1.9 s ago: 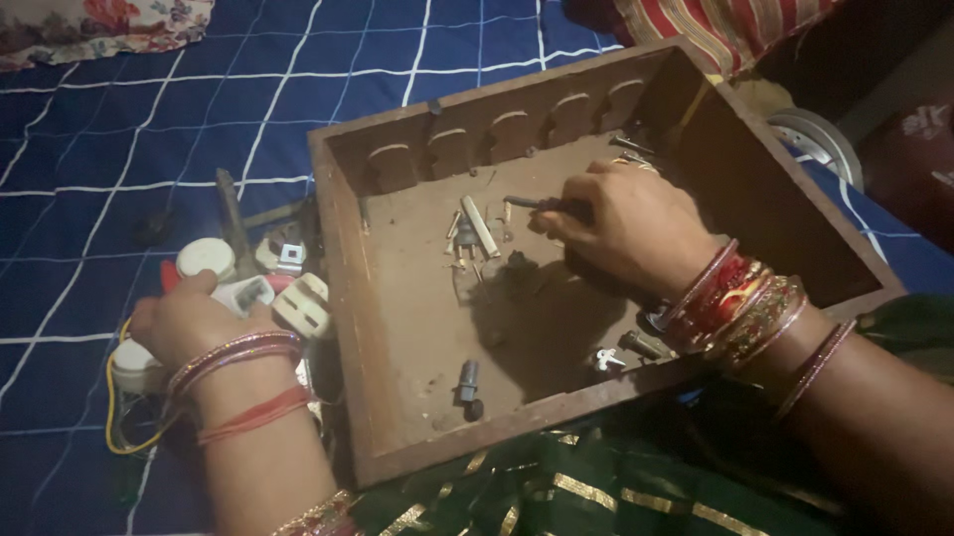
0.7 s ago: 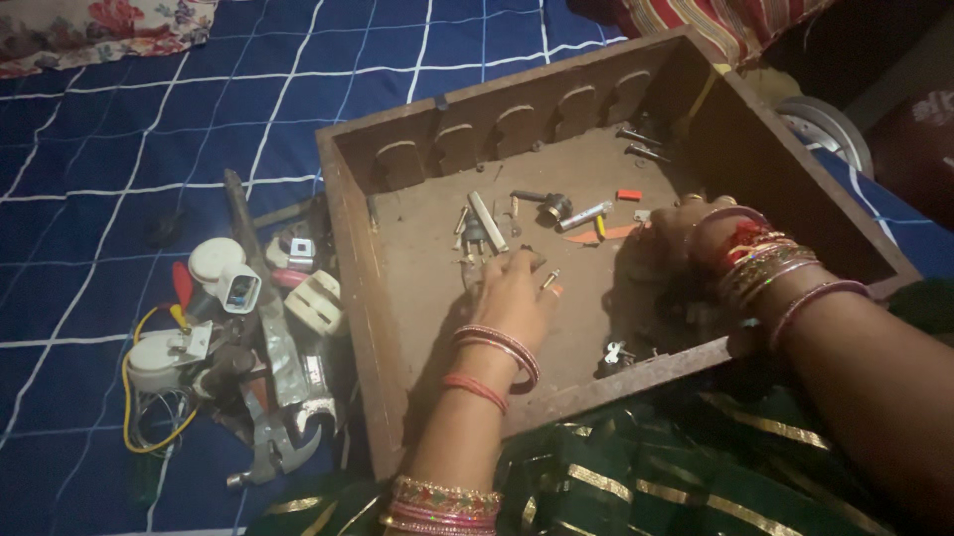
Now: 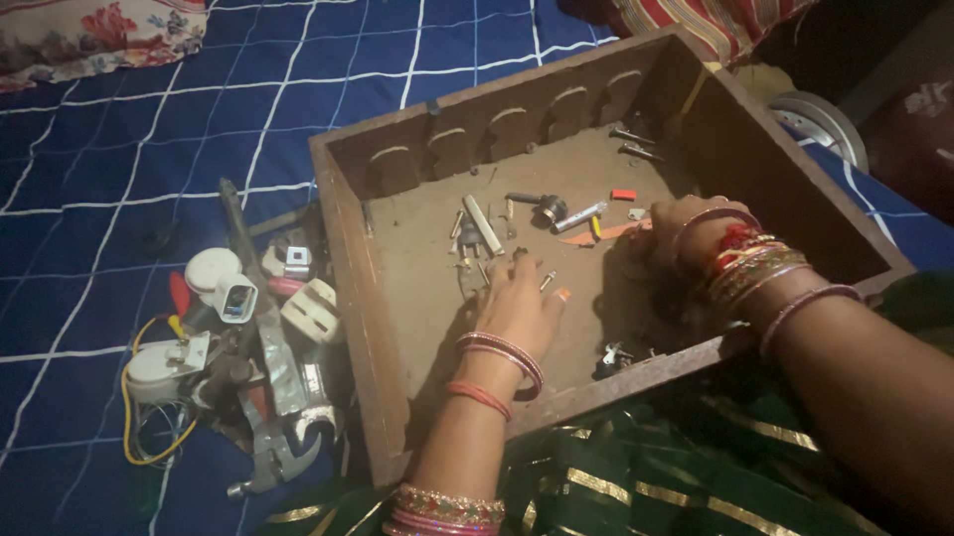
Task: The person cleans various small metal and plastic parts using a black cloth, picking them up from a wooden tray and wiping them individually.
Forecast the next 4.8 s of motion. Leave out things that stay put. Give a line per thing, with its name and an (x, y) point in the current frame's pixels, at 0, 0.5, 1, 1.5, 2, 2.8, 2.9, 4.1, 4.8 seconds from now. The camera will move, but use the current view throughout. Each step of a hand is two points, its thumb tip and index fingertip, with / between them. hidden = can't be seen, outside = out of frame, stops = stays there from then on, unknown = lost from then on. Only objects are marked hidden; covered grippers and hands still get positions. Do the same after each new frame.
black cloth with red trim: (663, 286) (527, 221) (511, 243) (507, 238) (558, 235) (546, 219) (546, 218) (519, 217) (518, 212)
white plastic plug: hidden hidden hidden hidden (510, 241) (513, 235) (515, 237) hidden (506, 261)
left hand: (563, 297)/(536, 262) (496, 235)/(505, 213) (489, 234)/(510, 216) (494, 239)/(497, 197) (482, 239)/(491, 213) (484, 219)/(508, 195) (483, 220)/(507, 195) (487, 206)/(515, 184) (474, 212)/(495, 190)
right hand: (668, 301)/(677, 250) (521, 237)/(522, 202) (490, 253)/(493, 221) (487, 247)/(494, 211) (544, 174)/(556, 153) (528, 188)/(535, 159) (528, 188)/(533, 159) (509, 209)/(511, 174) (491, 204)/(507, 170)

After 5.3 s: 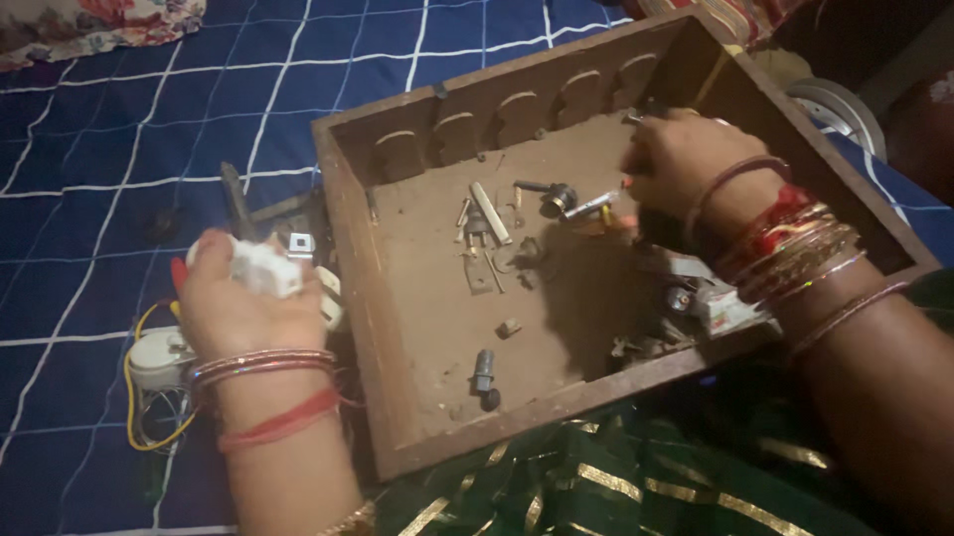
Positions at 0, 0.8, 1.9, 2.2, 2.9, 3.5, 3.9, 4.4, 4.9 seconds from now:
black cloth with red trim: (659, 223) (709, 245) (772, 239) (759, 267) (667, 270) (589, 219) (577, 219) (538, 236) (520, 229)
white plastic plug: (265, 270) (322, 274) stops
small clear plastic bag: (726, 310) hidden (693, 325) (727, 331) (596, 194) (523, 244) (540, 236) (497, 239) (473, 224)
white and orange push switch: hidden hidden (699, 290) (739, 292) hidden hidden hidden hidden hidden
cream rectangular switch plate: hidden hidden hidden hidden (614, 227) (540, 170) (509, 179) stops
left hand: (222, 236)/(234, 232) (288, 208)/(249, 191) (662, 339)/(648, 281) (683, 343)/(676, 268) (579, 197)/(565, 192) (548, 209)/(552, 182) (539, 221)/(541, 196) (504, 221)/(534, 201) (494, 224)/(509, 199)
right hand: (635, 188)/(632, 167) (693, 254)/(686, 219) (750, 239)/(755, 195) (740, 277)/(732, 246) (618, 226)/(596, 201) (552, 255)/(563, 207) (555, 196)/(557, 175) (505, 239)/(523, 210) (498, 241)/(510, 209)

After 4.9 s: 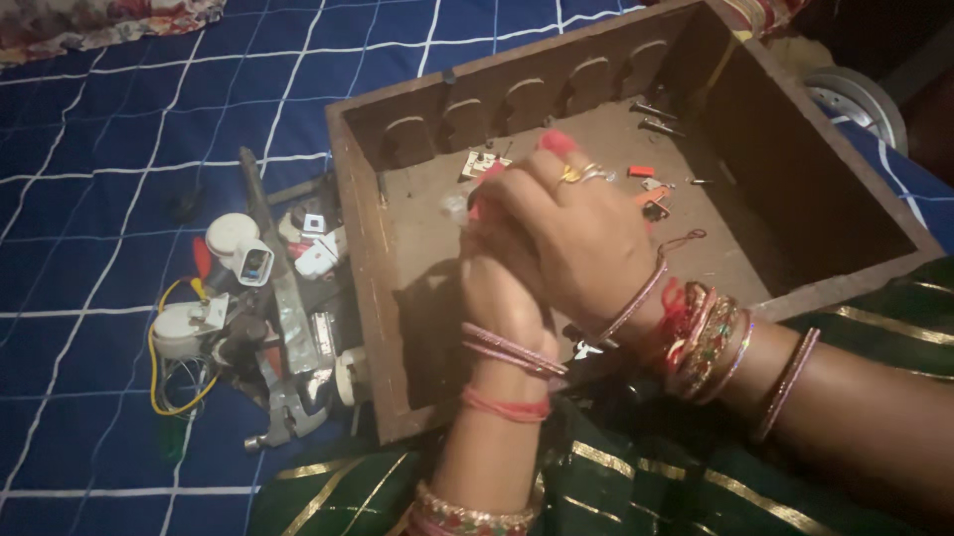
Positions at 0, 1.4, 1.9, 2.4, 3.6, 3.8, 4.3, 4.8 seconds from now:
black cloth with red trim: (507, 216) (522, 272) (566, 211) (534, 232) (558, 196) (553, 209) (569, 201) (531, 222)
small clear plastic bag: (458, 208) (432, 215) (480, 222) (457, 217) (498, 244) (494, 238) (464, 225) (464, 230)
left hand: (489, 214)/(506, 191) (417, 202)/(472, 192) (415, 205)/(484, 183) (411, 202)/(474, 171) (502, 217)/(504, 204) (503, 213)/(506, 195) (507, 207)/(507, 193) (491, 216)/(511, 201)
right hand: (486, 227)/(496, 196) (490, 269)/(472, 234) (514, 202)/(510, 159) (500, 262)/(487, 197) (528, 180)/(518, 137) (522, 183)/(504, 148) (547, 140)/(548, 108) (506, 191)/(507, 161)

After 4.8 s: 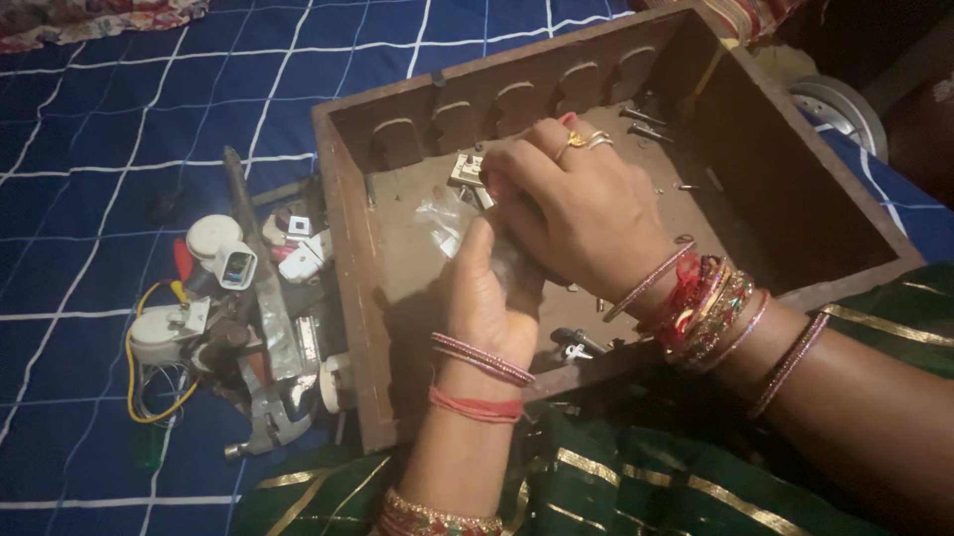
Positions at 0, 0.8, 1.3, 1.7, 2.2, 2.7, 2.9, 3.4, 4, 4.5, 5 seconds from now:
black cloth with red trim: (522, 223) (543, 223) (561, 215) (561, 212) (570, 215) (590, 259) (588, 263) (540, 246) (517, 222) (557, 229) (527, 249)
small clear plastic bag: (455, 231) (457, 239) (273, 237) (183, 253) (228, 244) (275, 234) stops
black disc with orange center: hidden (505, 216) (315, 197) (300, 220) (277, 256) (256, 290) stops
left hand: (482, 217)/(502, 202) (480, 205)/(483, 199) (274, 196)/(280, 197) (204, 227)/(205, 224) (292, 204)/(215, 202) (531, 241)/(485, 212) (541, 241)/(497, 213) (497, 209)/(505, 199) (481, 196)/(515, 185) (472, 203)/(499, 184) (450, 200)/(491, 183)
right hand: (496, 192)/(498, 162) (520, 172)/(522, 155) (539, 179)/(536, 161) (535, 186)/(536, 166) (535, 193)/(545, 166) (565, 262)/(552, 203) (578, 312)/(584, 275) (512, 225)/(502, 192) (471, 207)/(479, 159) (509, 161)/(525, 145) (483, 198)/(492, 169)

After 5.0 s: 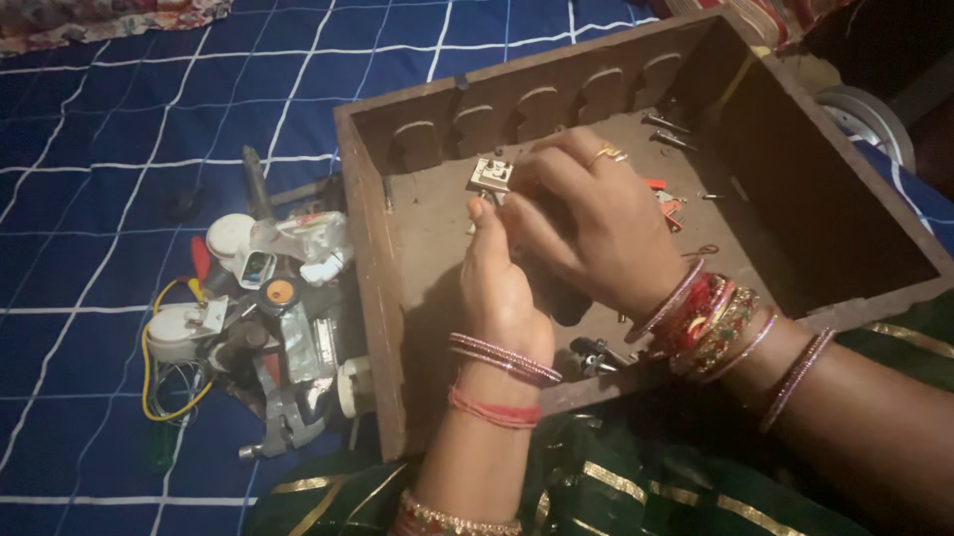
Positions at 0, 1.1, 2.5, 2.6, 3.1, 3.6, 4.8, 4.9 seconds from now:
black cloth with red trim: (552, 261) (550, 247) (587, 256) (580, 248) (636, 233) (646, 208) (455, 230) (452, 229)
white and orange push switch: hidden hidden (531, 215) (501, 204) (248, 238) hidden hidden hidden
left hand: (470, 208)/(512, 191) (484, 199)/(509, 182) (483, 184)/(531, 189) (451, 182)/(499, 188) (272, 232)/(228, 208) (383, 195)/(316, 168) (459, 223)/(447, 215) (454, 222)/(443, 213)
right hand: (507, 208)/(517, 178) (511, 214)/(526, 190) (556, 164)/(552, 159) (550, 172)/(554, 166) (589, 182)/(603, 171) (602, 158)/(622, 136) (548, 129)/(621, 100) (542, 143)/(614, 107)

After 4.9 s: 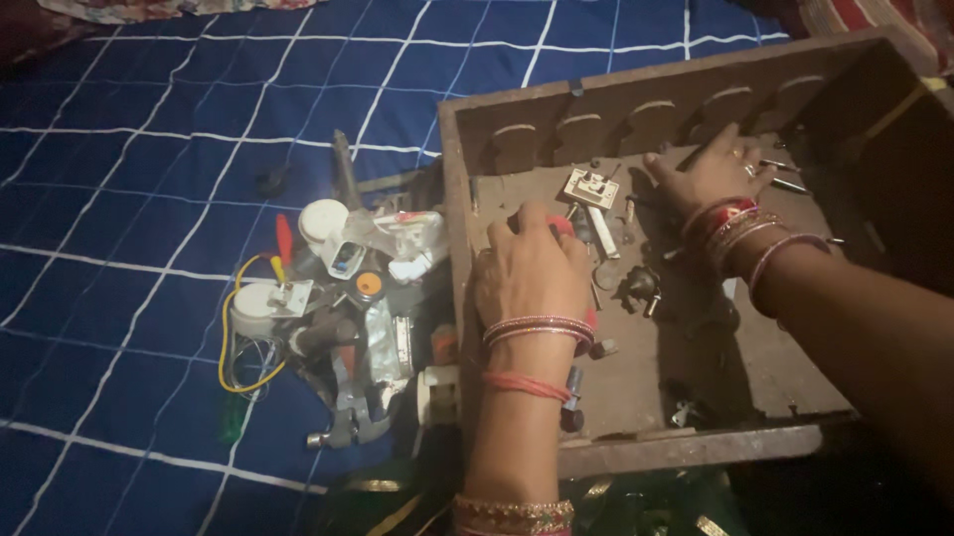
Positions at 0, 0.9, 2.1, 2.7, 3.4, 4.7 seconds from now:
black cloth with red trim: (560, 246) (544, 216) (566, 233) (569, 236) (601, 274) (587, 305)
cream rectangular switch plate: (592, 188) hidden hidden (645, 303) (681, 272) (681, 272)
long cream bar: (602, 229) (602, 229) (602, 229) (602, 229) (602, 229) (676, 234)
gray bolt-shaped part: (572, 386) (572, 386) hidden hidden hidden (689, 275)
left hand: (565, 239)/(551, 227) (561, 217)/(538, 203) (568, 230)/(556, 206) (571, 232)/(554, 210) (601, 254)/(584, 235) (586, 302)/(573, 294)
right hand: (648, 158)/(735, 126) (604, 305)/(598, 274) (644, 405)/(582, 395) (621, 426)/(562, 428) (695, 415)/(644, 416) (753, 326)/(698, 317)

